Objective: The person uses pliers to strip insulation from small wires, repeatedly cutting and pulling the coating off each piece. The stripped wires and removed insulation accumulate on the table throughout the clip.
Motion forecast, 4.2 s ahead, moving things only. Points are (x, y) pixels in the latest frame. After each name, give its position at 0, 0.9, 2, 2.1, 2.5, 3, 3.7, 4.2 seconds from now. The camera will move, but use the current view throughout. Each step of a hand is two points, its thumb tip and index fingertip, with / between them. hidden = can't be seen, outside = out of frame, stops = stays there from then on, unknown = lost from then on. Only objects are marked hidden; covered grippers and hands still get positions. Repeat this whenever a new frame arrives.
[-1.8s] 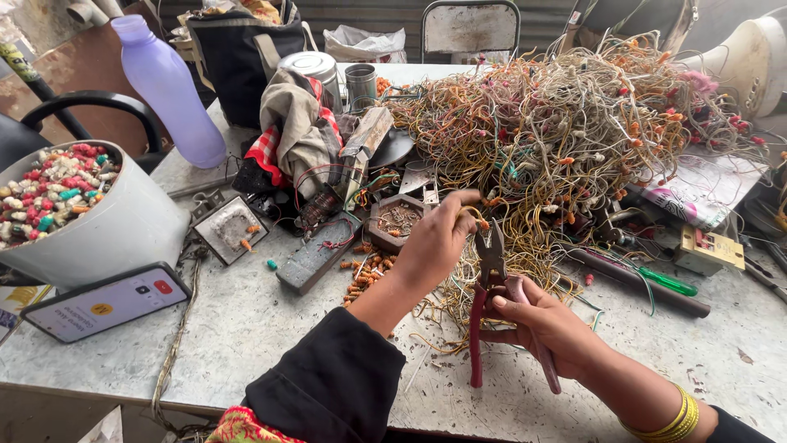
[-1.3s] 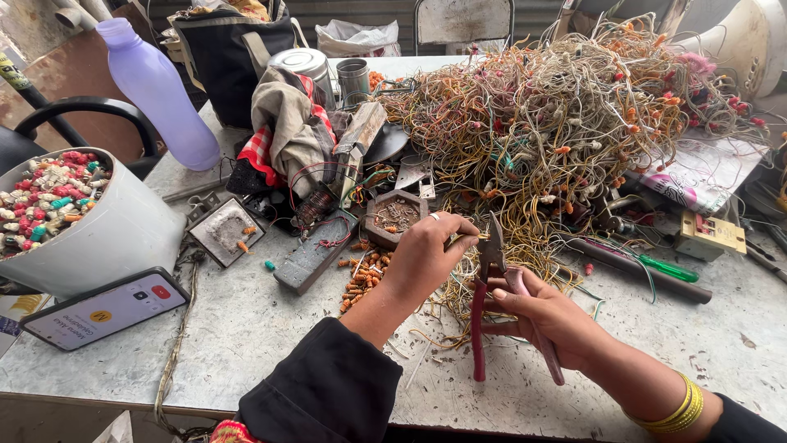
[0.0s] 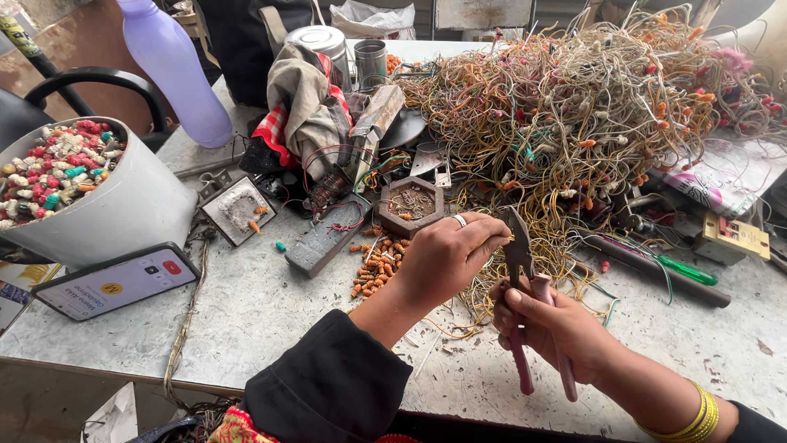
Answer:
red-handled pliers: (525, 285) (505, 316) (525, 286) (531, 278) (574, 238) (632, 213) (689, 209) outside
yellow wire with orange bulb: (507, 239) (490, 246) (453, 241) (461, 260) hidden hidden hidden hidden
left hand: (505, 239)/(503, 233) (488, 244)/(489, 234) (445, 231)/(456, 230) (457, 261)/(468, 259) (456, 310)/(455, 296) (432, 240)/(426, 219) (459, 249)/(486, 222) (470, 258)/(486, 225)
right hand: (514, 291)/(495, 297) (493, 318)/(486, 340) (532, 291)/(502, 287) (539, 276)/(507, 276) (580, 238)/(552, 234) (641, 210)/(605, 208) (703, 202)/(671, 198) outside/(769, 327)

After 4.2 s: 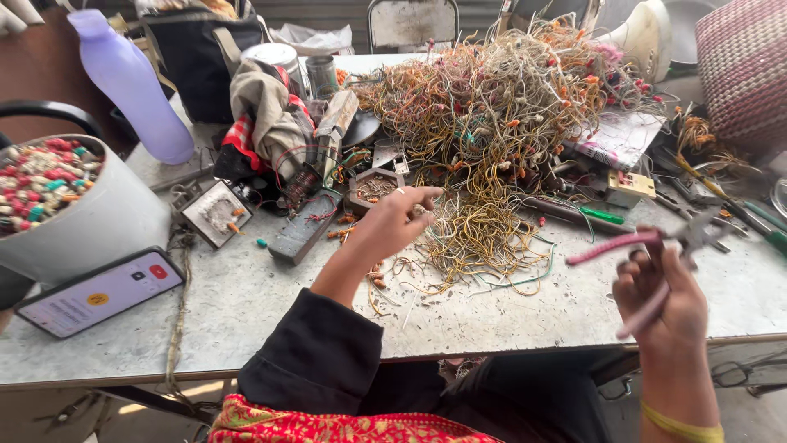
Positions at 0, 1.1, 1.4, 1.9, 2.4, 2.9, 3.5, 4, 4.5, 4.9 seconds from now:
red-handled pliers: (662, 250) (697, 323) (716, 316) (639, 313) (440, 225) (439, 217) (442, 225) stops
yellow wire with orange bulb: hidden hidden hidden (450, 158) (407, 125) (421, 137) (438, 162) (440, 169) (438, 170) hidden
left hand: (430, 217)/(439, 189) (464, 321)/(492, 306) (453, 159)/(446, 147) (448, 155)/(441, 151) (394, 148)/(396, 136) (412, 156)/(412, 146) (427, 181)/(431, 168) (426, 187)/(431, 174) (428, 186)/(430, 175) (367, 187)/(364, 184)
right hand: (676, 250)/(645, 234) (708, 325)/(669, 305) (731, 324)/(685, 300) (646, 319)/(602, 306) (442, 222)/(418, 221) (440, 218)/(418, 214) (441, 230)/(419, 220) (442, 226)/(418, 218) (436, 225)/(418, 228) (437, 226)/(420, 232)

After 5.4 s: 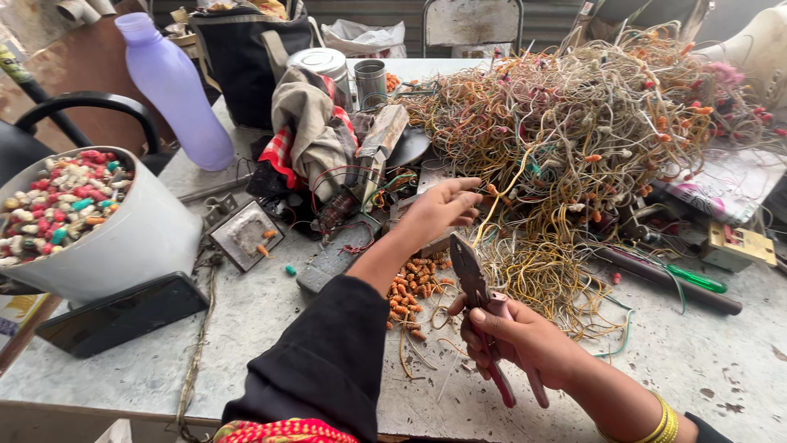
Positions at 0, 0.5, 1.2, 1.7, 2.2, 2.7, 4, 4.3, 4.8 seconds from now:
red-handled pliers: (483, 308) (506, 287) (497, 271) (503, 268) (508, 272) (509, 276) (503, 283) (504, 278) (495, 278)
yellow wire with orange bulb: (493, 191) (469, 175) (520, 207) (522, 212) (517, 211) (508, 218) hidden hidden hidden
left hand: (472, 193)/(480, 181) (462, 180)/(465, 166) (503, 220)/(509, 207) (501, 224)/(505, 213) (503, 226)/(508, 215) (498, 229)/(499, 219) (482, 194)/(485, 185) (479, 188)/(483, 175) (479, 193)/(495, 176)
right hand: (476, 310)/(454, 313) (495, 286)/(473, 268) (499, 272)/(480, 261) (504, 268)/(480, 254) (505, 266)/(485, 264) (491, 275)/(477, 276) (495, 284)/(472, 259) (495, 279)/(483, 254) (480, 288)/(475, 268)

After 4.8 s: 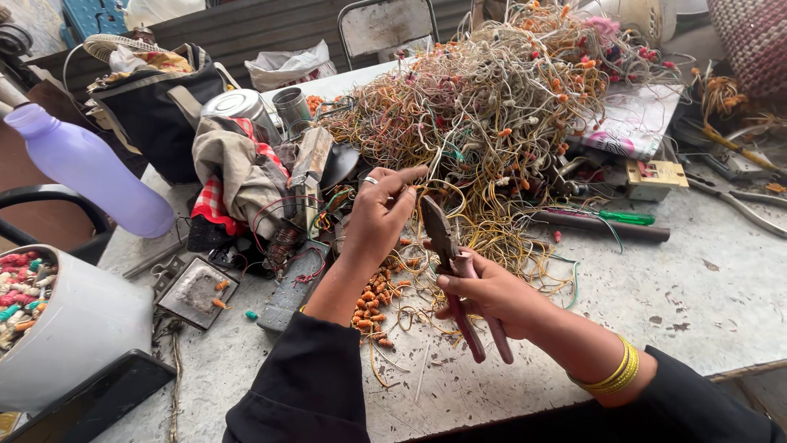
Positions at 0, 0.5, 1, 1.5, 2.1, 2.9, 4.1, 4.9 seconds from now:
red-handled pliers: (454, 266) (455, 259) (457, 255) (466, 256) (465, 264) (476, 266) (555, 200) (475, 247)
pale wire with orange bulb: (424, 185) (443, 190) (450, 199) (451, 191) (451, 207) (451, 206) hidden hidden
left hand: (412, 190)/(423, 170) (434, 198)/(435, 190) (438, 214)/(442, 203) (442, 212)/(446, 200) (444, 220)/(448, 207) (444, 219)/(449, 206) (438, 227)/(442, 223) (424, 219)/(435, 195)
right hand: (440, 279)/(435, 260) (447, 270)/(440, 259) (454, 260)/(439, 245) (453, 257)/(441, 239) (454, 271)/(435, 257) (453, 273)/(455, 283) (557, 171)/(534, 185) (467, 241)/(447, 246)

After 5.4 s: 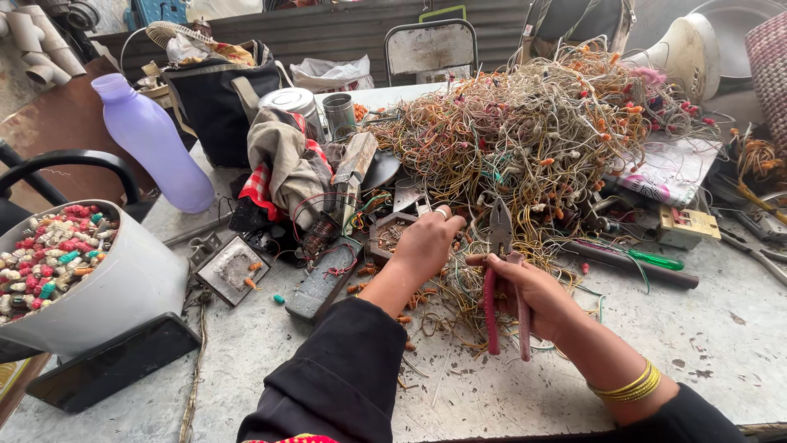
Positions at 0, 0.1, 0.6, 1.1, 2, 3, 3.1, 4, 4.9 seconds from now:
red-handled pliers: (503, 263) (505, 263) (506, 264) (494, 272) (492, 267) (497, 263) (499, 264) (554, 243) (607, 220)
white wire with small bulb: hidden hidden hidden (469, 203) (490, 213) (490, 213) (491, 214) hidden hidden
left hand: (446, 233)/(461, 220) (454, 238)/(464, 223) (456, 244)/(461, 239) (462, 206)/(464, 201) (485, 225)/(487, 215) (487, 227)/(490, 217) (488, 228)/(491, 216) (387, 276)/(396, 262) (442, 240)/(449, 236)
right hand: (495, 257)/(472, 261) (498, 255)/(474, 259) (498, 256)/(476, 261) (486, 266)/(462, 267) (489, 260)/(469, 257) (489, 257)/(476, 258) (487, 259)/(475, 263) (554, 221)/(526, 215) (623, 195)/(586, 196)

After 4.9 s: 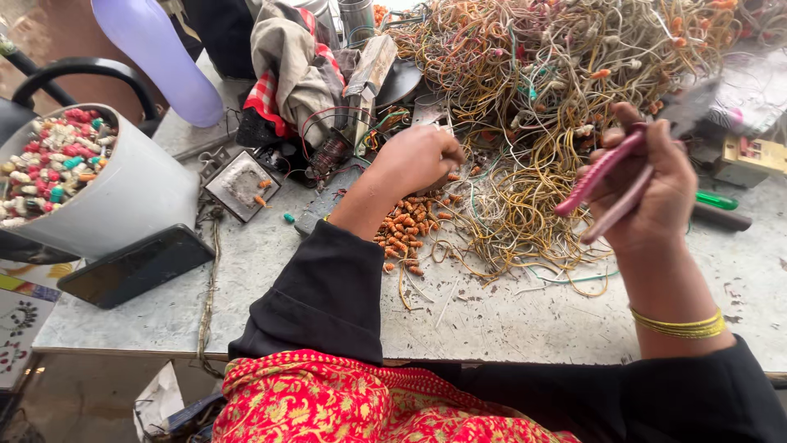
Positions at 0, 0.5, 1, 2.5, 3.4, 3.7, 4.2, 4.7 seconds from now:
red-handled pliers: (644, 150) (603, 157) (543, 179) (579, 161) (511, 193) (501, 198) (507, 198) (516, 191)
left hand: (451, 166)/(460, 162) (433, 185)/(446, 187) (441, 180)/(448, 178) (471, 148)/(476, 142) (496, 108)/(490, 102) (488, 121)/(489, 114) (501, 138)/(498, 129) (481, 104)/(483, 95)
right hand: (670, 120)/(625, 119) (613, 136)/(575, 132) (531, 173)/(514, 169) (579, 142)/(552, 145) (508, 181)/(488, 182) (497, 194)/(476, 187) (504, 190)/(486, 182) (507, 196)/(495, 199)

